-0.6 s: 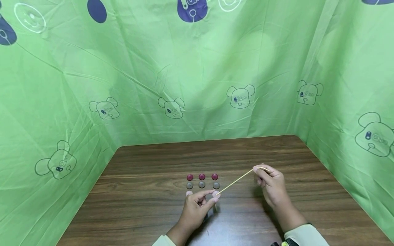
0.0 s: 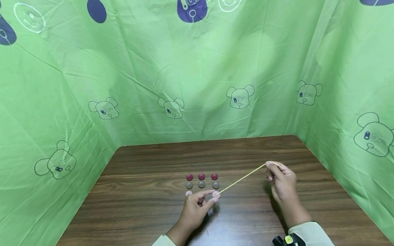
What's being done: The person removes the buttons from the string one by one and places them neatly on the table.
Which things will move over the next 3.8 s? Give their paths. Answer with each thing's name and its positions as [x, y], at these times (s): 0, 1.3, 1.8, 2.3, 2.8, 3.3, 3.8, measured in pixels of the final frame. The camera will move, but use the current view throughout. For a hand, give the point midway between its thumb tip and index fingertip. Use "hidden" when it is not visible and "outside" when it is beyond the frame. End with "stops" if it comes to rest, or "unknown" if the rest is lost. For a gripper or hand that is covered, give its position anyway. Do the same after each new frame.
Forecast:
yellow string: [249, 174] [268, 169] stops

